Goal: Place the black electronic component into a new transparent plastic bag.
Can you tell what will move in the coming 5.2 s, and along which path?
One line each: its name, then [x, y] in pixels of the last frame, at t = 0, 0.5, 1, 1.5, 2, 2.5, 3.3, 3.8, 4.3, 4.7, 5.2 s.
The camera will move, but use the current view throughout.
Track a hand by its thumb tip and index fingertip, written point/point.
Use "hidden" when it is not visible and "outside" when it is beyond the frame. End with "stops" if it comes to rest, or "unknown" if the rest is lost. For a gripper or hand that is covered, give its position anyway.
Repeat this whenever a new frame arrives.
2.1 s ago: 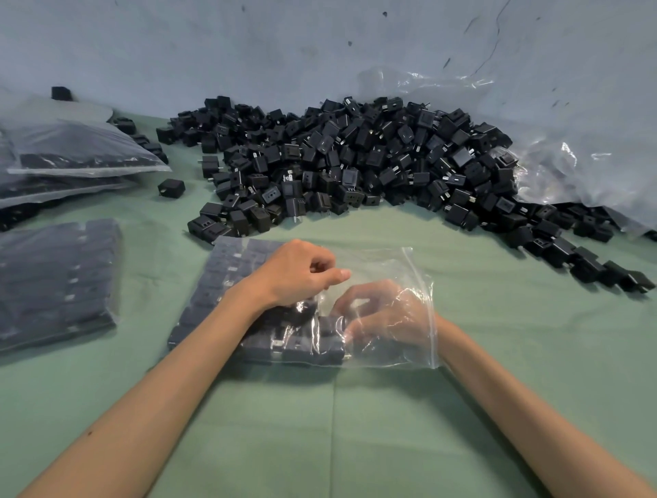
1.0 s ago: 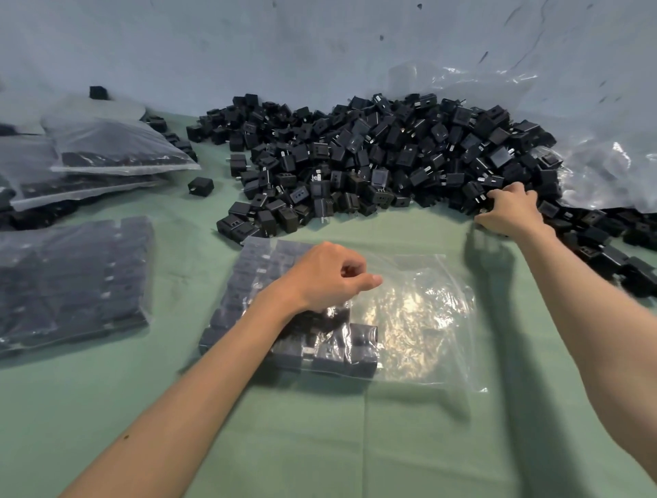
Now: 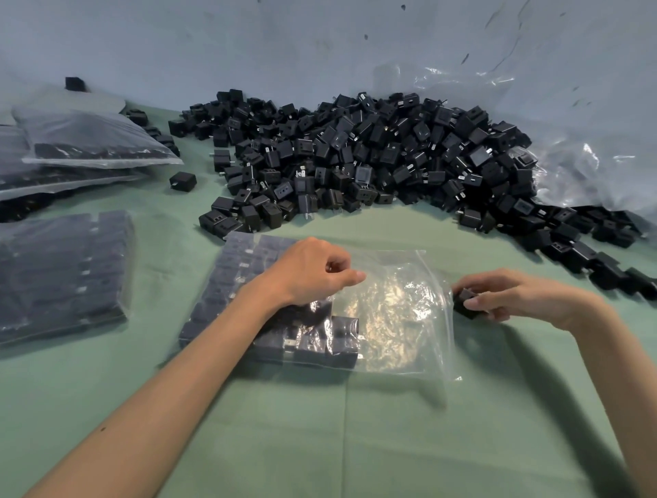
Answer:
black USB charger: [467, 302] [404, 303] [345, 307] stops
black USB charger: hidden hidden hidden hidden [470, 219] [470, 219] [442, 247] [422, 310] [345, 291] stops
left hand: [364, 271]/[339, 286] [362, 270]/[338, 286] [362, 269]/[337, 286] [364, 284]/[347, 282] [363, 274]/[344, 281] [362, 273]/[342, 281] [362, 271]/[342, 282] [347, 247]/[332, 270] [350, 252]/[336, 275] stops
right hand: [463, 306]/[446, 302] [418, 314]/[395, 302] [359, 304]/[343, 294] [358, 312]/[350, 300] [438, 295]/[423, 284] [459, 232]/[466, 210] [432, 248]/[445, 245] [421, 317]/[414, 320] [359, 297]/[349, 282] [393, 313]/[370, 300] [477, 237]/[474, 218]

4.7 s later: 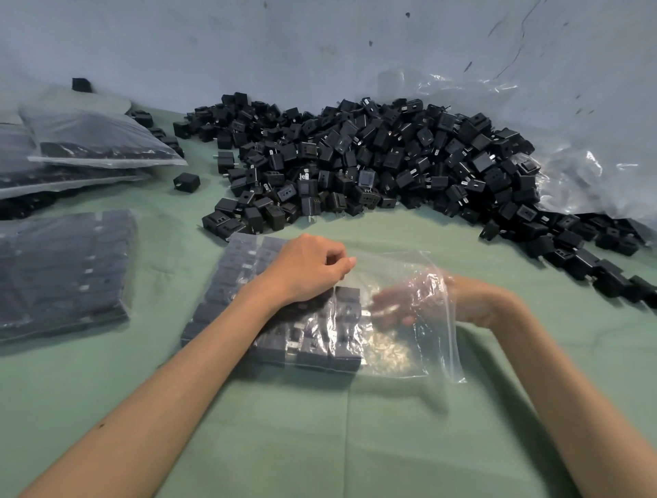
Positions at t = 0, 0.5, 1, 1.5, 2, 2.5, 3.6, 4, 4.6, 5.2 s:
black USB charger: [490, 232] [484, 233] [452, 260] [453, 303] [360, 274] [353, 278] [348, 282] stops
black USB charger: hidden hidden hidden hidden hidden hidden [474, 215] [494, 232] [420, 297] [359, 267]
left hand: [352, 255]/[339, 278] [353, 255]/[338, 278] [353, 255]/[338, 277] [352, 255]/[336, 277] [354, 255]/[336, 277] [353, 254]/[336, 276] [352, 266]/[350, 266] stops
right hand: [397, 317]/[373, 304] [481, 242]/[477, 224] [444, 245]/[432, 255] [447, 306]/[431, 299] [359, 272]/[346, 265] [341, 278]/[331, 267] [472, 231]/[469, 208] [472, 242]/[485, 236] [429, 314]/[418, 311] [344, 273]/[337, 258]

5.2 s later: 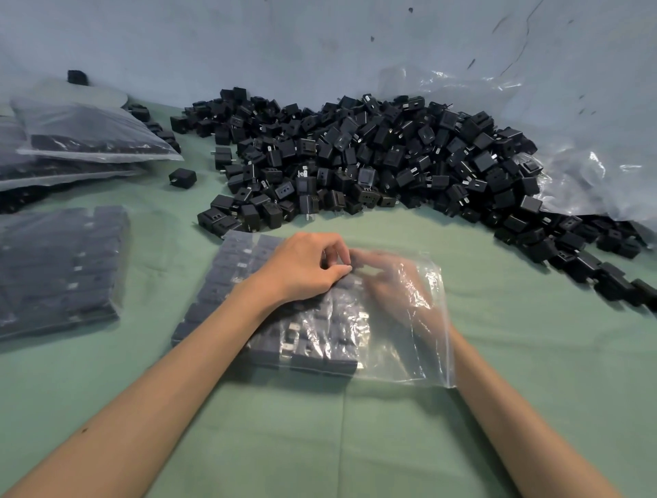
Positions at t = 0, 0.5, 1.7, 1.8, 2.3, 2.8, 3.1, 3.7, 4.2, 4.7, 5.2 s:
black USB charger: [357, 267] [347, 267] [340, 265] stops
black USB charger: hidden hidden [510, 240] [508, 238] [447, 300] [378, 267] [371, 264] [362, 258] [360, 256] [358, 258] [360, 262]
left hand: [349, 267]/[349, 265] [331, 249]/[341, 253] [345, 255]/[342, 257] [345, 254]/[342, 257] [345, 255]/[342, 258] [345, 255]/[341, 241] [345, 255]/[343, 241] [345, 254]/[347, 244] [344, 252]/[357, 237] [347, 256]/[359, 237] [352, 255]/[354, 248]
right hand: [342, 273]/[334, 258] [359, 277]/[345, 279] [506, 249]/[521, 233] [507, 240]/[516, 227] [428, 310]/[420, 302] [370, 277]/[362, 258] [366, 274]/[362, 265] [372, 264]/[367, 270] [373, 264]/[362, 271] [356, 259]/[361, 270] [371, 267]/[364, 275]

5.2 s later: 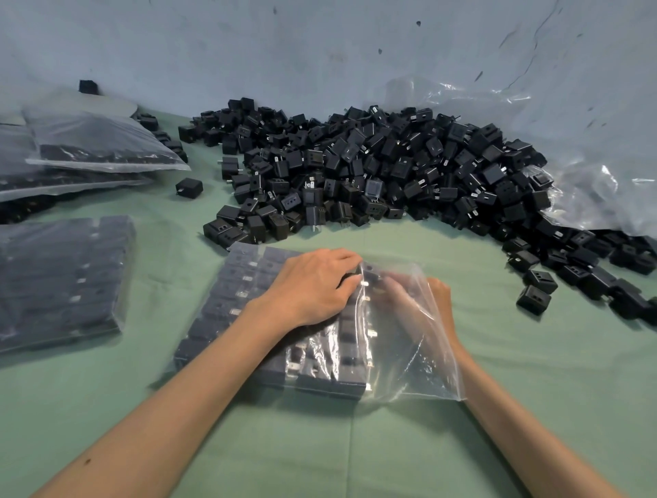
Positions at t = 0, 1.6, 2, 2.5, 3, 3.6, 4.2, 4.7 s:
black USB charger: [368, 276] [352, 266] [350, 266] stops
left hand: [360, 269]/[362, 261] [384, 256]/[370, 266] [342, 254]/[328, 271] [364, 254]/[356, 267] [381, 252]/[376, 267] [344, 271]/[339, 251] [352, 282]/[340, 243] [353, 281]/[340, 242]
right hand: [379, 281]/[372, 290] [375, 289]/[369, 256] [363, 284]/[342, 275] [368, 283]/[350, 258] [360, 292]/[349, 286] [363, 326]/[352, 278] [424, 316]/[404, 298] [499, 305]/[515, 294]

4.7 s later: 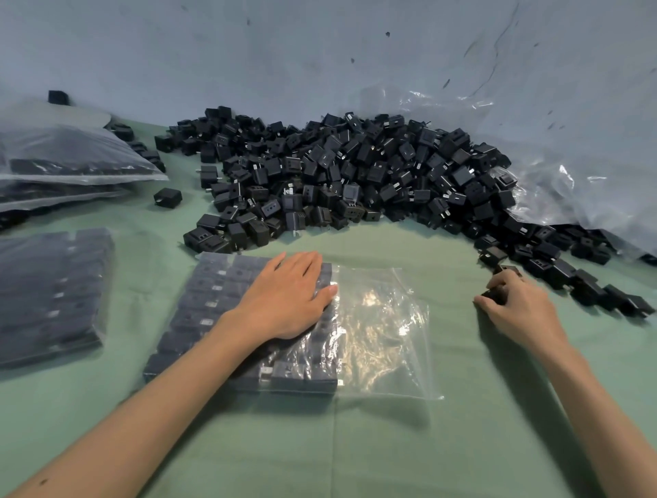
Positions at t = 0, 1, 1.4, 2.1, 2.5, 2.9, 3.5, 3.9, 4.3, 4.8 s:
black USB charger: [499, 294] [366, 351] [366, 358] [364, 373] stops
right hand: [472, 299]/[486, 288] [364, 363]/[355, 335] [373, 354]/[371, 352] [369, 373]/[353, 362] [367, 371]/[365, 365] [379, 382]/[363, 363] [369, 374]/[355, 362] [375, 382]/[377, 376] [377, 382]/[377, 380] [426, 309]/[418, 308]

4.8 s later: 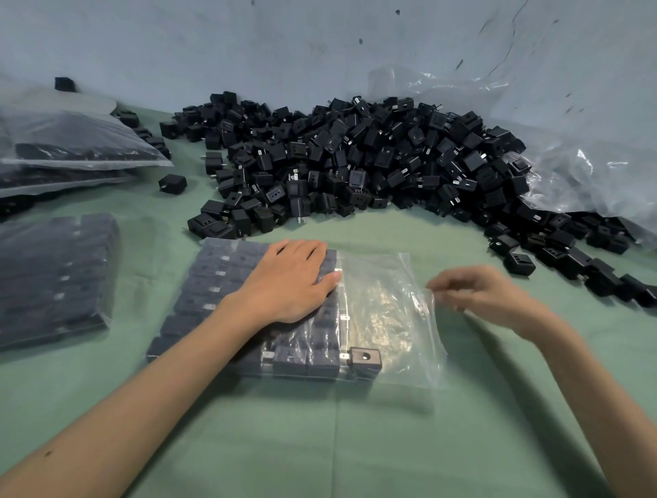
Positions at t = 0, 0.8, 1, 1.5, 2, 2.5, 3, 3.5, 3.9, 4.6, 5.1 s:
black USB charger: [519, 264] [463, 307] [440, 305] [385, 318] [370, 335] [363, 337] stops
black USB charger: [503, 244] [503, 244] [503, 244] [503, 244] [503, 244] [503, 244] [503, 244] [503, 244] [499, 246] [456, 281] [421, 308]
right hand: [433, 297]/[424, 296] [442, 285]/[439, 298] [433, 326]/[412, 297] [390, 334]/[383, 315] [385, 348]/[380, 326] [385, 339]/[383, 339] [378, 369]/[383, 356] [402, 352]/[394, 345] [487, 255]/[498, 231] [446, 285]/[441, 272] [415, 320]/[397, 303]

